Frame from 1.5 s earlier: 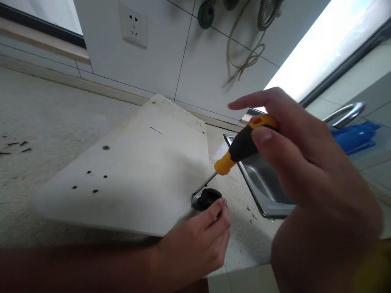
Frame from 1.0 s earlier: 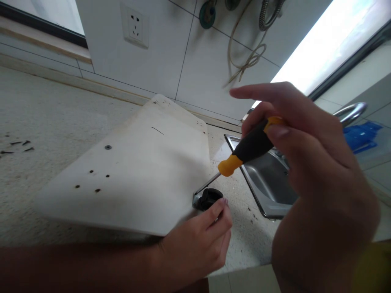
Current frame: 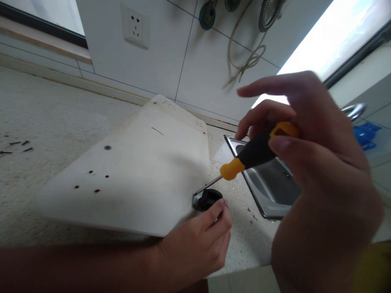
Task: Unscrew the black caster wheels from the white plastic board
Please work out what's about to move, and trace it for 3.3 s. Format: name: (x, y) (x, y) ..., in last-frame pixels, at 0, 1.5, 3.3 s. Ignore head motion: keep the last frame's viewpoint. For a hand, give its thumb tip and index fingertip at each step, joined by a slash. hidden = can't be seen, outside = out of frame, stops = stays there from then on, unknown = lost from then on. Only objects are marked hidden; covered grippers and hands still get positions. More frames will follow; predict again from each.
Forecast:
yellow and black screwdriver: (243, 160) (260, 140) (238, 221)
black caster wheel: (210, 199) (208, 202) (205, 191)
left hand: (226, 236)/(225, 219) (183, 197)/(188, 201) outside
right hand: (262, 137)/(241, 99) (265, 114)/(267, 100) (264, 211)/(256, 209)

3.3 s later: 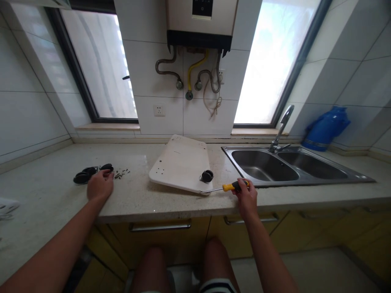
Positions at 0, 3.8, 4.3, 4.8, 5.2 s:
yellow and black screwdriver: (229, 187) (205, 152) stops
left hand: (122, 169)/(120, 167) (203, 169)/(203, 173) (204, 168)/(204, 172) unknown
right hand: (239, 177)/(237, 179) (202, 145)/(203, 146) (201, 144)/(204, 144) (206, 146)/(198, 142) (208, 147)/(200, 141)

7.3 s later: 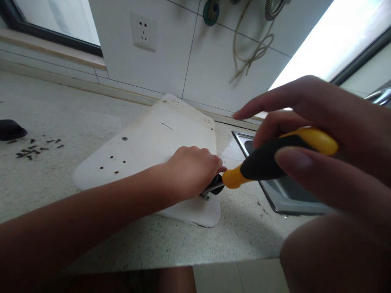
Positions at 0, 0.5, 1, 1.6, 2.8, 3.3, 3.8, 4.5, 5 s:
yellow and black screwdriver: (254, 167) (244, 153) (246, 156) (244, 151) hidden hidden (298, 174) (264, 185) (258, 186)
small dark screw: (202, 195) (202, 195) (202, 195) (202, 195) (202, 195) (213, 155) hidden hidden hidden
left hand: (214, 175)/(215, 174) (212, 173)/(211, 174) (213, 172)/(210, 175) (211, 173)/(209, 174) (220, 154)/(208, 162) (222, 162)/(210, 174) (227, 139)/(217, 155) unknown
right hand: (264, 142)/(239, 124) (257, 138)/(240, 110) (246, 136)/(248, 134) (255, 138)/(251, 128) unknown

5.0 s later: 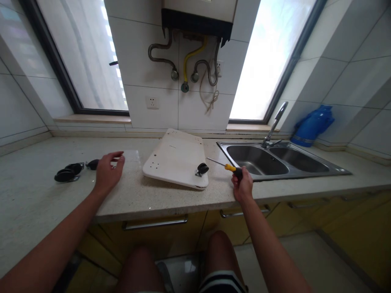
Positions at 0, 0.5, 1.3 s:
yellow and black screwdriver: (229, 168) (227, 178) (224, 176)
white plastic board: (177, 159) (177, 159) (168, 156)
black caster wheel: (202, 169) (201, 169) (189, 169)
left hand: (125, 156)/(125, 153) (211, 170)/(211, 173) (196, 166)/(192, 170)
right hand: (243, 164)/(237, 167) (240, 165)/(235, 169) (236, 159)/(233, 166)

